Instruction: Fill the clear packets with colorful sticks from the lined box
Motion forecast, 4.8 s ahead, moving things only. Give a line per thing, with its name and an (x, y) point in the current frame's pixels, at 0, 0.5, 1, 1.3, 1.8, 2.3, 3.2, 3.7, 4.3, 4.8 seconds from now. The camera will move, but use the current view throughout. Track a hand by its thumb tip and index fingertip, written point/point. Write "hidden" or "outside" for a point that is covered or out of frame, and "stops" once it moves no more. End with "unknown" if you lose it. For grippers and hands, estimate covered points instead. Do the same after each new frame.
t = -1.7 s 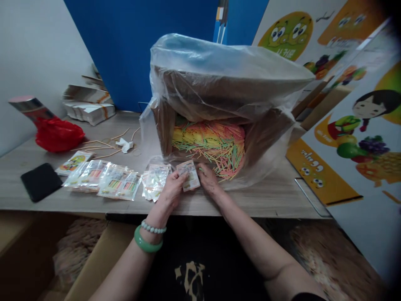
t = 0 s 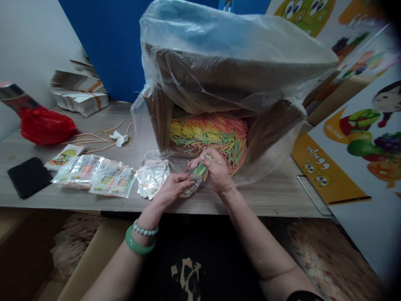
clear printed packet: (190, 184) (196, 170) (187, 174) (112, 176) (117, 174) (114, 179) stops
clear printed packet: hidden hidden hidden hidden (155, 177) (177, 173) (218, 197) (219, 198) (219, 199) (216, 196)
bunch of mostly green sticks: (200, 170) (197, 169) (185, 176) (164, 177) (136, 179) (113, 180) stops
left hand: (198, 182)/(193, 187) (201, 166)/(202, 169) (190, 166)/(192, 166) (130, 168)/(133, 172) (117, 168)/(111, 162) (181, 174)/(180, 176) (214, 196)/(217, 198) (213, 196)/(212, 202) (212, 196)/(211, 202) (211, 195)/(214, 199)
right hand: (202, 155)/(204, 159) (197, 156)/(196, 159) (190, 172)/(193, 176) (168, 178)/(170, 175) (167, 171)/(165, 169) (188, 175)/(182, 177) (225, 160)/(222, 157) (197, 166)/(197, 159) (203, 162)/(199, 160) (216, 157)/(213, 157)

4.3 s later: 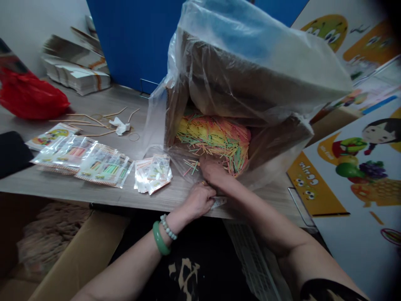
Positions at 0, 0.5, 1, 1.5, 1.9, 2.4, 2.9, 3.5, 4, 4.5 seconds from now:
clear printed packet: (218, 201) (216, 199) (230, 174) (204, 176) (200, 173) (201, 174) (195, 180) (200, 187) (195, 185) (202, 185)
bunch of colorful sticks: hidden (218, 168) (216, 170) (213, 172) (218, 173) (211, 175) (219, 179) (213, 169) (210, 172) (203, 186)
left hand: (212, 199)/(211, 204) (213, 198)/(215, 201) (227, 174)/(231, 173) (216, 175)/(206, 169) (212, 176)/(207, 169) (208, 172)/(207, 173) (201, 179)/(198, 182) (210, 186)/(200, 189) (205, 182)/(196, 186) (209, 182)/(206, 188)
right hand: (206, 163)/(202, 161) (221, 160)/(218, 160) (214, 170)/(215, 169) (217, 173)/(213, 169) (220, 170)/(219, 169) (208, 170)/(210, 175) (219, 167)/(219, 169) (223, 153)/(221, 158) (221, 158)/(220, 162) (205, 165)/(202, 171)

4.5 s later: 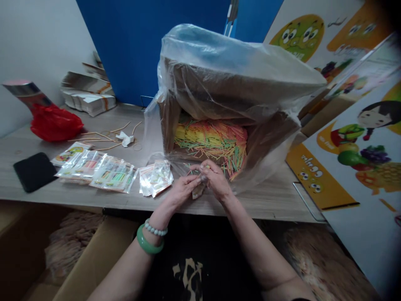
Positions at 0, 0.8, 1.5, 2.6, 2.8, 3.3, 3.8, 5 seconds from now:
clear printed packet: (199, 185) (151, 179) (129, 177) stops
bunch of colorful sticks: (200, 186) (152, 181) (129, 178) stops
left hand: (204, 180)/(204, 187) (152, 168)/(155, 168) (185, 198)/(186, 199) (188, 226)/(190, 228) (193, 233)/(194, 235) (185, 190)/(190, 187) (187, 189)/(190, 186) (194, 186)/(199, 184)
right hand: (199, 165)/(198, 171) (192, 194)/(188, 192) (210, 200)/(215, 206) (217, 176)/(209, 172) (213, 173)/(209, 173) (190, 168)/(190, 168) (193, 171)/(192, 170) (218, 168)/(215, 165)

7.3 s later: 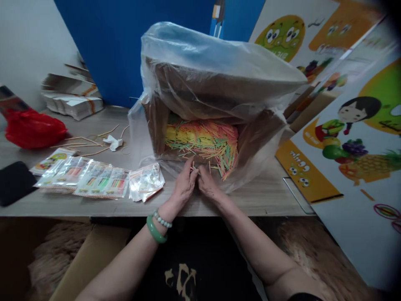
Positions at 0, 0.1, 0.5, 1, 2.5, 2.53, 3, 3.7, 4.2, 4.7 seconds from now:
bunch of colorful sticks: (195, 170) (192, 169) (194, 170) (195, 170) (201, 171) (204, 169) (201, 176) (202, 177) (203, 174) (202, 174)
right hand: (197, 175)/(191, 172) (194, 176)/(189, 172) (194, 173)/(191, 171) (192, 173)/(191, 169) (193, 172)/(197, 175) (195, 169)/(198, 173) (194, 165)/(196, 172) (194, 174)/(194, 174) (199, 170)/(199, 169) (203, 169)/(200, 169)

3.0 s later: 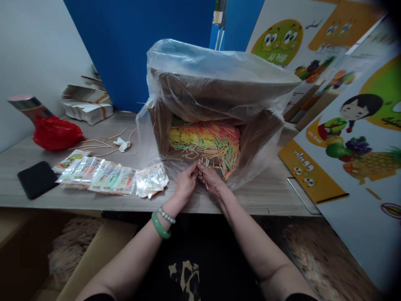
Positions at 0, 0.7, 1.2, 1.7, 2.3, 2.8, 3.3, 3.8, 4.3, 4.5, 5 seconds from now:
clear printed packet: hidden hidden (157, 176) (157, 176) (186, 182) (183, 187) (186, 189) (188, 191) (184, 182) (183, 182) (94, 169)
bunch of colorful sticks: (203, 175) (205, 176) (205, 173) (204, 173) (195, 174) (193, 182) (192, 168) (193, 179) (184, 181) (183, 184) hidden
left hand: (198, 172)/(201, 162) (203, 173)/(208, 165) (163, 175)/(160, 174) (155, 174)/(155, 175) (191, 177)/(189, 180) (188, 184)/(185, 185) (193, 185)/(184, 191) (194, 185)/(191, 189) (184, 175)/(186, 175) (184, 177)/(187, 176) (107, 166)/(112, 168)
right hand: (196, 164)/(199, 171) (196, 173)/(196, 173) (202, 170)/(202, 169) (205, 168)/(202, 169) (191, 172)/(193, 177) (188, 175)/(191, 180) (201, 150)/(197, 157) (197, 165)/(196, 171) (189, 177)/(185, 171) (186, 181)/(191, 186) (163, 185)/(163, 185)

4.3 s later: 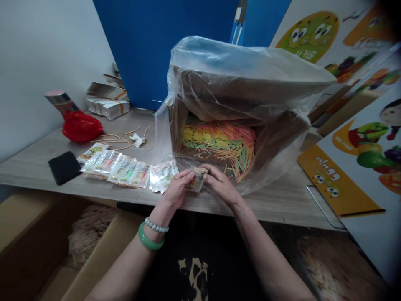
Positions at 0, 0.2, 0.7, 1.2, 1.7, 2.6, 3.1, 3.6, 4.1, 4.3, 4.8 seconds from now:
clear printed packet: (196, 180) (196, 181) (112, 162) (137, 169) (139, 171) (141, 175) stops
clear printed packet: hidden hidden (163, 175) (168, 175) (170, 175) (220, 202) (218, 200) stops
bunch of colorful sticks: (197, 180) (196, 182) hidden hidden hidden (141, 176) stops
left hand: (197, 173)/(198, 173) (198, 175)/(200, 175) (123, 159)/(127, 162) (143, 177)/(140, 166) (145, 174)/(146, 169) (217, 199)/(217, 205) (215, 198)/(212, 203) (215, 197)/(213, 203) stops
right hand: (202, 175)/(198, 170) (198, 179)/(202, 185) (174, 182)/(174, 182) (173, 176)/(176, 173) (181, 172)/(179, 173) (236, 167)/(242, 168) (242, 168)/(243, 164) (233, 158)/(229, 156) (233, 170)/(225, 167) (233, 171)/(225, 169) (231, 173)/(223, 167)

